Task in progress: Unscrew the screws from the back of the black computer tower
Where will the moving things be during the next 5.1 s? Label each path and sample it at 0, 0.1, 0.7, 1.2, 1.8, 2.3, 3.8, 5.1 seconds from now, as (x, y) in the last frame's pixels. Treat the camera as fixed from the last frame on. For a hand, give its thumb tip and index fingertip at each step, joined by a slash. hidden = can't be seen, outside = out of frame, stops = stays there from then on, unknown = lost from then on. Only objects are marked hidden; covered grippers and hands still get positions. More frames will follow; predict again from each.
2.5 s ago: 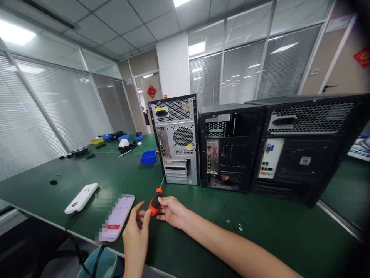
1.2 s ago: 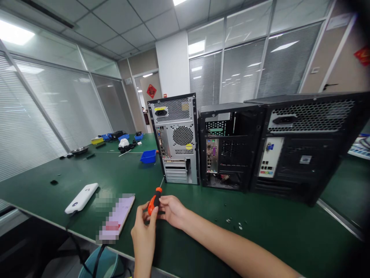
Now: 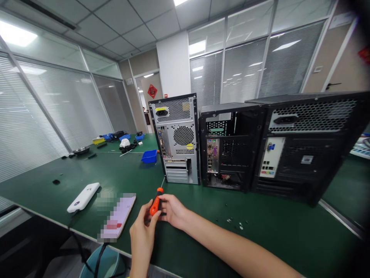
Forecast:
right hand: (160, 198)/(156, 202) (159, 197)/(156, 202) (159, 194)/(157, 202) (157, 195)/(157, 202) (156, 194)/(157, 201) (153, 194)/(157, 202) (159, 194)/(159, 199) (178, 183)/(183, 174)

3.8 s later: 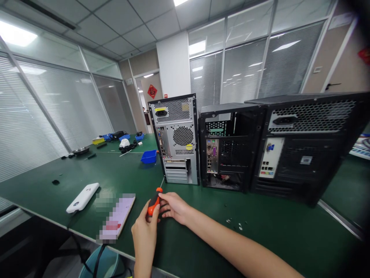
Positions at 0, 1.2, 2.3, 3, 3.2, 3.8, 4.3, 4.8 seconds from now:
orange and black screwdriver: (156, 199) (155, 199) (158, 198) (156, 198) (156, 199) (153, 199) (158, 204) (213, 198)
left hand: (157, 206)/(151, 202) (158, 206)/(151, 200) (161, 206)/(154, 200) (159, 206)/(154, 197) (158, 207)/(154, 198) (154, 207)/(149, 199) (158, 220)/(149, 207) (215, 231)/(207, 207)
right hand: (158, 194)/(158, 200) (177, 183)/(182, 174) (185, 180)/(184, 174) unknown

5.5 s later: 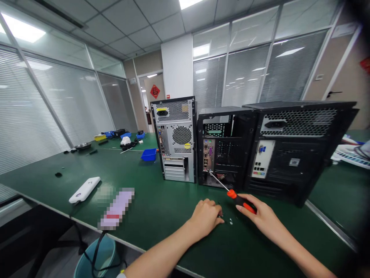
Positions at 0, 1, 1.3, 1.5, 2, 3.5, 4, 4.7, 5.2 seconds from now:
orange and black screwdriver: (237, 198) (238, 197) (233, 199) (232, 200) (232, 201) (235, 151) (209, 149) (206, 145) (200, 133)
small silver screw: (222, 216) (196, 180) (194, 181) (194, 182) (197, 183) (207, 115) (196, 119) (195, 114) (196, 114)
left hand: (224, 224)/(221, 216) (197, 177)/(195, 181) (189, 176)/(189, 180) (191, 176)/(190, 180) (195, 177)/(192, 180) (197, 121)/(185, 93) (195, 120)/(184, 95) (195, 120)/(185, 94) (193, 117)/(185, 94)
right hand: (237, 205)/(235, 198) (242, 206)/(237, 192) (240, 209)/(234, 193) (239, 209)/(233, 193) (239, 210)/(232, 194) (236, 150)/(232, 151) (208, 145)/(204, 147) (204, 141)/(202, 143) (201, 126)/(194, 127)

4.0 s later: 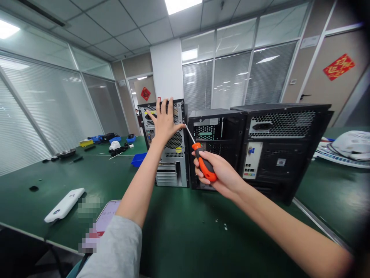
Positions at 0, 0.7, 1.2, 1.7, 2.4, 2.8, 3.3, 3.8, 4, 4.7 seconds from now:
orange and black screwdriver: (200, 155) (197, 151) (189, 140) (190, 132) (183, 129) (184, 128) (184, 131) (182, 130) (183, 130) (183, 134)
left hand: (185, 124)/(172, 98) (185, 124)/(173, 98) (182, 121)/(173, 97) (179, 119)/(174, 97) (186, 134)/(172, 132) (197, 132)/(179, 127) (188, 138)/(179, 127) (180, 138)/(181, 122) (179, 138)/(184, 121) (178, 146)/(185, 127)
right hand: (198, 152)/(195, 153) (194, 147)/(192, 149) (190, 131)/(183, 134) (192, 125)/(184, 123) (187, 122)/(182, 122) (185, 122)/(174, 124) (189, 140)/(192, 133) (193, 143)/(194, 125) (187, 140)/(187, 122) (186, 139)/(181, 123)

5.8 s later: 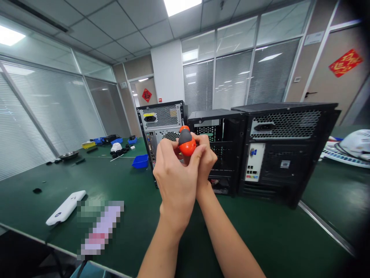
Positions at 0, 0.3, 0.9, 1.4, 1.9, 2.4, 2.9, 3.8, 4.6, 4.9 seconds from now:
orange and black screwdriver: (186, 140) (183, 139) (176, 137) (178, 137) (177, 137) (179, 139) (179, 139) (182, 136) stops
left hand: (202, 145)/(182, 149) (194, 144)/(178, 148) (180, 144)/(170, 134) (172, 147)/(177, 129) (171, 149)/(173, 125) (174, 150)/(179, 131) (174, 151)/(180, 134) (188, 151)/(183, 129) (186, 141)/(179, 131) (186, 143)/(184, 132)
right hand: (191, 143)/(188, 140) (187, 142)/(187, 140) (181, 143)/(183, 141) (187, 134)/(180, 143) (190, 130)/(171, 144) (189, 131)/(172, 141) (188, 133)/(176, 137) (184, 134)/(178, 129) (184, 141)/(183, 131) (189, 140)/(188, 136)

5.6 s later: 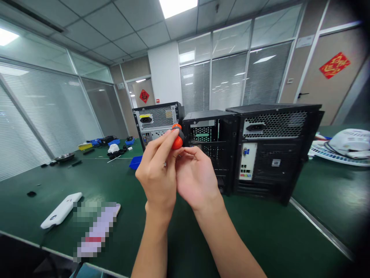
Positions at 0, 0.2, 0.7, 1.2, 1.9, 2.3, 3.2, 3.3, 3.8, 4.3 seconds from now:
left hand: (175, 145)/(181, 130) (173, 145)/(178, 130) (165, 150)/(176, 135) (169, 152)/(183, 141) (175, 155)/(181, 139) (180, 149)/(177, 131) (174, 150)/(174, 135) (173, 151)/(175, 135) (169, 151)/(176, 136) (175, 146)/(170, 133)
right hand: (182, 148)/(183, 144) (182, 148)/(180, 144) (180, 137)/(168, 140) (180, 130)/(170, 135) (177, 130)/(172, 134) (179, 130)/(173, 132) (176, 134)/(169, 132) (175, 135)/(169, 132) (173, 135)/(169, 132) (175, 136)/(167, 130)

